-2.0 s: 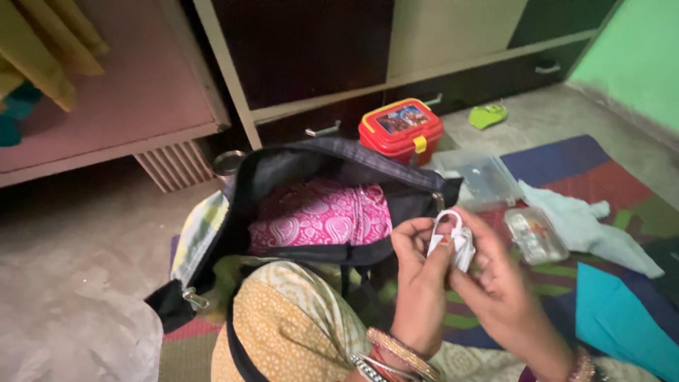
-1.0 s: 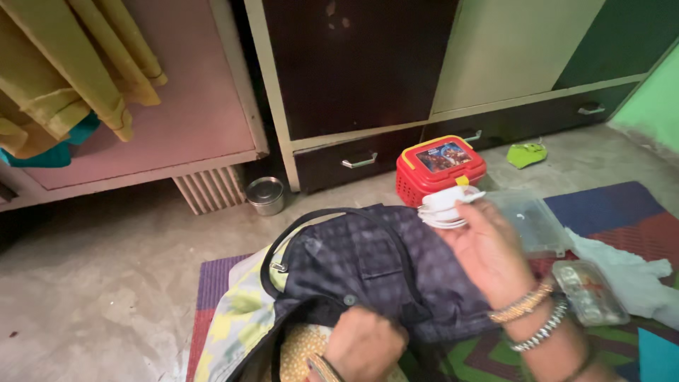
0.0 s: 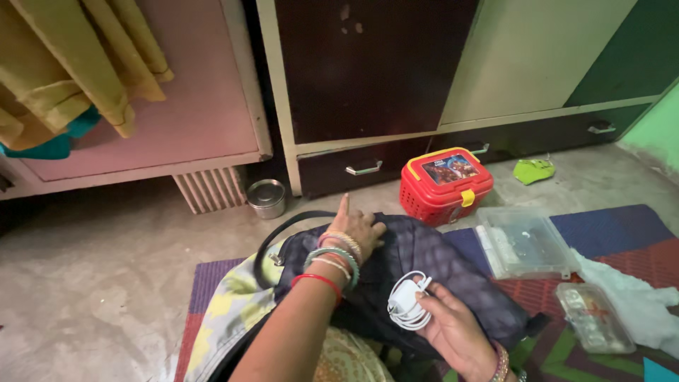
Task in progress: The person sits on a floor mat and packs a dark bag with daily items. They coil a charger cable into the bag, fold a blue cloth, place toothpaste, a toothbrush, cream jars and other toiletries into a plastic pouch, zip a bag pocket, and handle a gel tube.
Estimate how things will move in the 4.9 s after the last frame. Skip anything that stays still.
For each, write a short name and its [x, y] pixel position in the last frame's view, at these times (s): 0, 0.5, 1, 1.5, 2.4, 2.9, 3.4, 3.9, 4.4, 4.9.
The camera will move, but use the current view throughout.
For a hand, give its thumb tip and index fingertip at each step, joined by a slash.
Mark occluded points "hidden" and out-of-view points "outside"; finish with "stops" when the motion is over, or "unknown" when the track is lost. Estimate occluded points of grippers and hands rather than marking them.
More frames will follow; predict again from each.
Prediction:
white charger with coiled cable: [408, 300] [415, 300] [414, 254] [397, 277] [381, 274] [375, 266] [375, 263] [376, 258] hidden hidden
dark checked handbag: [382, 286] [368, 292] [368, 295] [372, 288] [366, 293] [371, 292] [374, 293] [379, 295] [389, 293] [387, 295]
left hand: [379, 243]/[376, 232] [374, 266]/[364, 248] [385, 287]/[364, 292] [356, 259]/[354, 256] [360, 250]/[355, 252] [360, 253]/[354, 255] [359, 254]/[354, 254] [359, 249]/[353, 250] [356, 260]/[352, 258] [358, 258]/[352, 237]
right hand: [422, 298]/[413, 283] [429, 300]/[419, 282] [425, 255]/[431, 242] [404, 283]/[417, 273] [378, 285]/[398, 267] [374, 281]/[380, 261] [376, 277]/[386, 257] [381, 264]/[380, 233] [375, 269]/[383, 234] [386, 274]/[392, 249]

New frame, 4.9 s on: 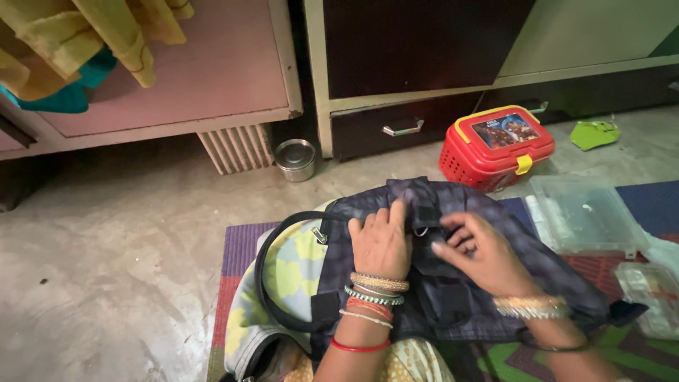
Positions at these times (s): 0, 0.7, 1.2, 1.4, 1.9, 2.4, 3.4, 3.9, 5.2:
dark checked handbag: [419, 265] [419, 264] [414, 261] [394, 260] [398, 237] [462, 245] stops
white cream jar: hidden hidden hidden hidden hidden hidden hidden outside [645, 354]
left hand: [406, 232]/[401, 209] [394, 240]/[393, 216] [395, 239]/[390, 201] [390, 236]/[388, 200] [465, 250]/[485, 224] outside outside outside/[638, 353] outside
right hand: [438, 251]/[445, 224] [427, 210]/[441, 206] [433, 229]/[417, 208] [434, 234]/[422, 213] [621, 309]/[624, 294] outside outside outside outside

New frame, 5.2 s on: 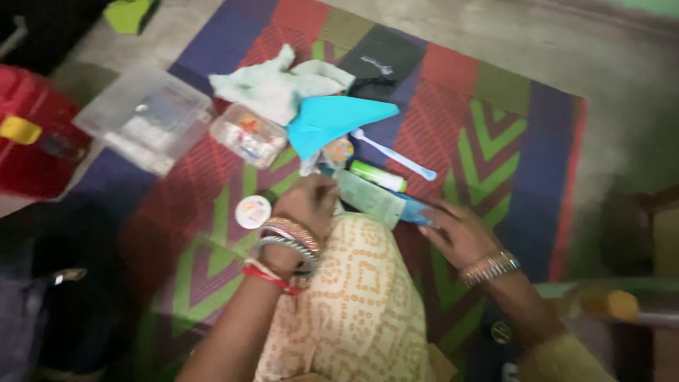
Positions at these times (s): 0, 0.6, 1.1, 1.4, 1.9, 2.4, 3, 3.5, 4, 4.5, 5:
dark checked handbag: [58, 302] [58, 302] [58, 302] [58, 302] [58, 302] [58, 302] outside outside outside stops
turquoise cloth bag: [331, 120] [331, 120] [331, 120] [331, 120] [331, 120] [331, 120] [331, 120] [331, 120] [321, 131] [220, 241] [219, 283]
small black and yellow tin: [501, 332] hidden hidden hidden [229, 216] [205, 257] [148, 357] stops
left hand: [333, 193]/[329, 185] [439, 231]/[430, 219] [420, 248]/[419, 235] [439, 228]/[428, 215] [244, 221]/[243, 215] [279, 230]/[275, 220] [166, 329]/[153, 318] outside [182, 341]/[166, 323] [152, 261]/[155, 253] [206, 303]/[196, 303]
right hand: [427, 232]/[426, 213] [454, 298]/[455, 280] [485, 344]/[484, 322] [451, 265]/[453, 253] [247, 212]/[248, 211] [275, 213]/[280, 208] [281, 205]/[276, 197] [298, 181]/[293, 166] [309, 161]/[317, 141] [290, 189]/[288, 181] [236, 246]/[211, 236]

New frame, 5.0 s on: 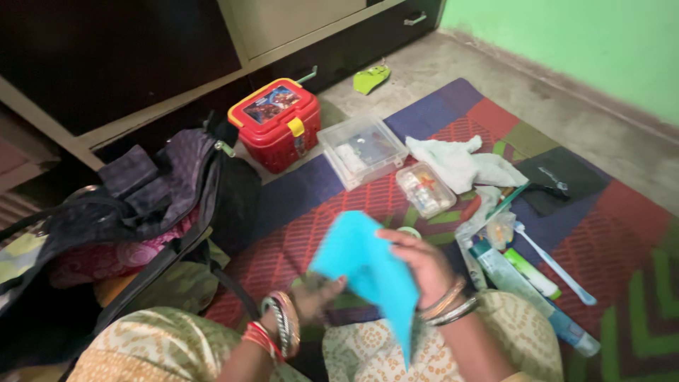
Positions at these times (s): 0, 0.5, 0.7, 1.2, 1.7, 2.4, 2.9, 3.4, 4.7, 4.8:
turquoise cloth bag: [371, 271] [328, 259] [319, 234] [361, 252] [332, 259] [318, 257] [327, 251] [308, 266] [314, 236] [322, 234]
left hand: [340, 284]/[328, 280] [307, 255]/[316, 239] [311, 269]/[321, 241] [278, 238]/[274, 215] [335, 251]/[345, 249] [325, 256]/[341, 261] [285, 243]/[301, 245] [304, 278]/[303, 232] [265, 225]/[275, 218] [263, 224]/[276, 220]
right hand: [395, 253]/[381, 236] [386, 263]/[378, 243] [356, 270]/[364, 238] [454, 220]/[435, 224] [347, 252]/[358, 248] [324, 278]/[330, 264] [397, 245]/[395, 227] [341, 275]/[338, 260] [393, 246]/[387, 224] [396, 229]/[390, 208]

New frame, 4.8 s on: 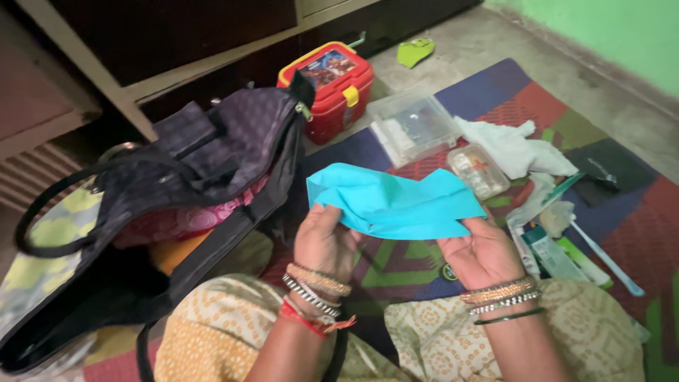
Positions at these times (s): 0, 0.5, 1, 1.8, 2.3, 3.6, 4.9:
turquoise cloth bag: [395, 204] [350, 232] [383, 241] [378, 267] [406, 254] [399, 229] [376, 216]
left hand: [334, 193]/[347, 188] [306, 204]/[324, 199] [336, 214]/[353, 220] [354, 226]/[366, 231] [401, 229]/[388, 197] [404, 237]/[407, 229] [349, 234]/[338, 194]
right hand: [462, 201]/[453, 181] [403, 257]/[387, 236] [458, 211]/[429, 218] [406, 245]/[396, 236] [405, 215]/[399, 217] [437, 224]/[430, 218] [451, 211]/[437, 195]

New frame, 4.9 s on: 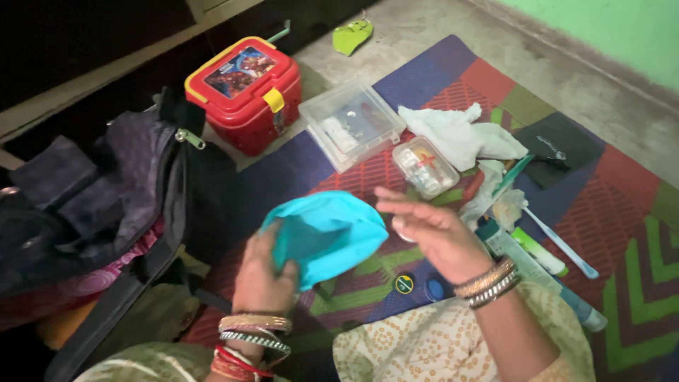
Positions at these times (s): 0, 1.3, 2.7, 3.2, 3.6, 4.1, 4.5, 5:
turquoise cloth bag: [324, 236] [318, 220] stops
blue and white toothbrush: [560, 241] [560, 241] [548, 164] [439, 226] [426, 241] [382, 293] [296, 360] [183, 366]
blue Colgate toothpaste tube: [578, 307] [578, 307] hidden hidden [555, 298] [566, 251] [365, 332] [276, 308]
white cream jar: [406, 230] [349, 246] [424, 228] stops
left hand: [289, 264]/[273, 218] [344, 260]/[336, 226] [446, 228]/[440, 214] [407, 215]/[422, 218] [417, 228]/[423, 215] [392, 251]/[406, 232] [362, 319]/[370, 303] [190, 327]/[197, 310]
right hand: [402, 229]/[386, 211] [346, 274]/[347, 213] [529, 185]/[535, 180] [549, 256]/[544, 243] [569, 318]/[571, 293] [600, 214]/[614, 192] [356, 268]/[361, 200] [284, 264]/[271, 261]

